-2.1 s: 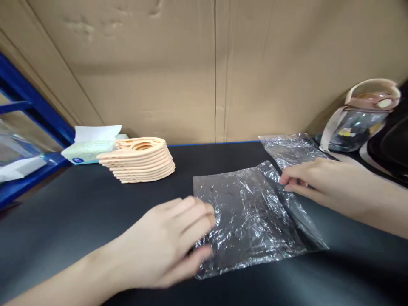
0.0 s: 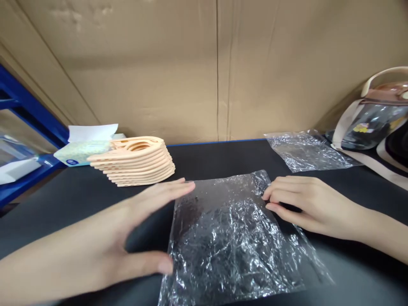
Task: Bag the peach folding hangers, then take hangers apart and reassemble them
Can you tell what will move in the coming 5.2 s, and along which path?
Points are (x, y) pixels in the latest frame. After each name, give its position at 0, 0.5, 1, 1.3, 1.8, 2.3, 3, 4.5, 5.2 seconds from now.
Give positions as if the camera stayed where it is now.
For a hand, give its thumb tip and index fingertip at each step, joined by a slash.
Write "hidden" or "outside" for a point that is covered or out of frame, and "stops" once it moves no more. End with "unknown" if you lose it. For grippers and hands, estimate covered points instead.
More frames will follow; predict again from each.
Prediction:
peach folding hanger: (130, 149) (133, 146) (136, 144) (190, 181) (226, 217) (270, 181) (272, 199) (223, 201) (215, 201)

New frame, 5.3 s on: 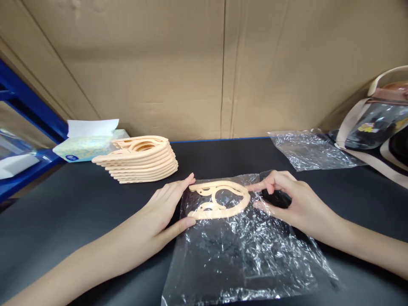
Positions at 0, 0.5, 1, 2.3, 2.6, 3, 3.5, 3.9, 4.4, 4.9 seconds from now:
clear plastic bag: (239, 236) (239, 237) (240, 237) (241, 238) (245, 243) stops
peach folding hanger: (134, 148) (134, 148) (134, 148) (134, 148) (134, 148) (134, 148) (132, 148) (133, 145) (224, 205) (251, 217)
left hand: (194, 214)/(195, 177) (192, 216)/(195, 177) (189, 224)/(185, 229) (192, 230)/(194, 218) (180, 205)/(189, 179) (132, 153)/(119, 120) (125, 157)/(116, 122) (122, 158)/(105, 107) (211, 229)/(194, 151) (255, 252)/(246, 171)
right hand: (259, 201)/(277, 197) (261, 207)/(275, 205) (260, 206)/(276, 206) (260, 207)/(277, 208) (263, 191)/(282, 197) (268, 184)/(289, 190) (268, 186)/(286, 192) (268, 185)/(284, 190) (267, 230)/(285, 212) (265, 236)/(266, 217)

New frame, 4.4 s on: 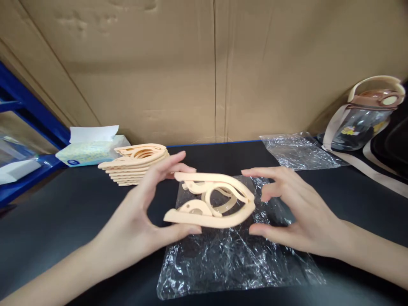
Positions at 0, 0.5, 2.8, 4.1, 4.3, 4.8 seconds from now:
clear plastic bag: (231, 240) (231, 240) (228, 232) stops
peach folding hanger: (210, 201) (237, 212) (266, 232) (222, 246) (219, 245) (214, 244)
left hand: (200, 223)/(184, 155) (237, 242)/(227, 171) (173, 291)/(203, 204) (192, 295)/(202, 200) (191, 294)/(201, 199) (188, 290)/(199, 195)
right hand: (250, 223)/(264, 207) (249, 230)/(249, 212) (278, 246)/(269, 225) (264, 241)/(267, 232) (257, 239)/(266, 229) (253, 235)/(260, 222)

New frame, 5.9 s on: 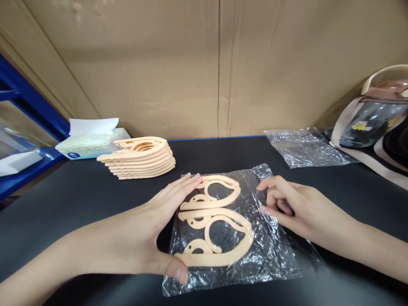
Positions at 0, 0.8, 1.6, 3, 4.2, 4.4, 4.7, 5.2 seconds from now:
clear plastic bag: (231, 226) (234, 230) (234, 230) (234, 230) (235, 226) (235, 226) (243, 236) (249, 236)
peach folding hanger: (211, 192) (211, 192) (211, 192) (211, 192) (211, 192) (211, 192) (215, 201) (216, 207)
peach folding hanger: (214, 238) (214, 238) (214, 238) (214, 238) (214, 238) (214, 238) (222, 256) (233, 257)
peach folding hanger: (135, 148) (134, 148) (138, 146) (234, 215) (300, 198) (284, 195) (268, 197) (243, 201)
left hand: (193, 272)/(196, 176) (132, 159)/(126, 129) (140, 158)/(125, 116) (222, 242)/(217, 183) (190, 193)/(201, 173) (187, 192)/(200, 173) (180, 195)/(202, 179) (188, 194)/(203, 185)
right hand: (265, 206)/(259, 195) (266, 195)/(269, 184) (266, 194)/(267, 182) (262, 246)/(254, 197) (312, 207)/(285, 171) (295, 212)/(273, 176) (283, 216)/(266, 180) (259, 215)/(257, 181)

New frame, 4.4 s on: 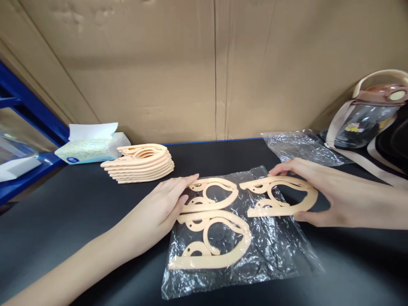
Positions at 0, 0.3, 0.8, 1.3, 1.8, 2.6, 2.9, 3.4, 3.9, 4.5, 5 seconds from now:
clear plastic bag: (234, 228) (242, 238) (247, 238) (249, 238) (255, 241) (252, 241) (250, 242) (250, 242) (249, 242) (248, 241) (248, 239)
peach folding hanger: (210, 195) (214, 203) (214, 209) (217, 212) hidden hidden hidden hidden hidden hidden hidden
peach folding hanger: (212, 241) (221, 258) (232, 259) (234, 256) (249, 269) (244, 269) (239, 270) (237, 267) (234, 265) (232, 261) (232, 257)
peach folding hanger: (280, 196) (266, 199) (241, 203) (227, 203) (227, 211) (225, 210) (223, 210) (222, 209) (221, 208) (222, 204) (222, 202)
left hand: (186, 195)/(199, 176) (179, 198)/(201, 182) (187, 197)/(201, 187) (191, 196)/(201, 193) (194, 209)/(205, 202) (190, 201)/(204, 198) (189, 197)/(202, 193) (191, 233)/(181, 236) (193, 230)/(179, 239) (191, 240)/(167, 240) (194, 235)/(169, 240)
right hand: (292, 213)/(270, 178) (281, 217)/(263, 182) (256, 217)/(254, 183) (251, 207)/(256, 183) (250, 213)/(251, 188) (249, 215)/(248, 185) (251, 213)/(249, 190) (253, 210)/(249, 192) (252, 208)/(250, 191) (255, 210)/(250, 180) (269, 247)/(244, 178)

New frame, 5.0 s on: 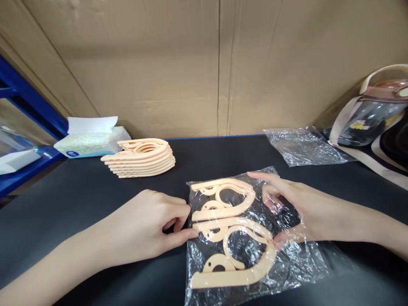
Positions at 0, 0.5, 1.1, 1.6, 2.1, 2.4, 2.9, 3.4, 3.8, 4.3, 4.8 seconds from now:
peach folding hanger: (138, 150) (138, 150) (136, 149) (137, 149) (210, 179) (238, 211) (238, 212) (236, 213) (239, 227) (303, 173) hidden
left hand: (195, 230)/(170, 234) (175, 198)/(164, 218) (137, 157)/(132, 130) (134, 156)/(130, 132) (200, 198)/(192, 155) (229, 237)/(227, 187) (229, 243)/(228, 185) (230, 239)/(227, 189) (236, 253)/(237, 201) (193, 255)/(215, 193) (187, 264)/(214, 198)
right hand: (271, 243)/(246, 174) (269, 225)/(248, 172) (273, 178)/(263, 157) (273, 179)/(263, 155) (277, 182)/(269, 169) (264, 210)/(274, 222) (263, 212)/(267, 222) (259, 247)/(251, 189) (263, 244)/(242, 216) (308, 185)/(293, 143) unknown

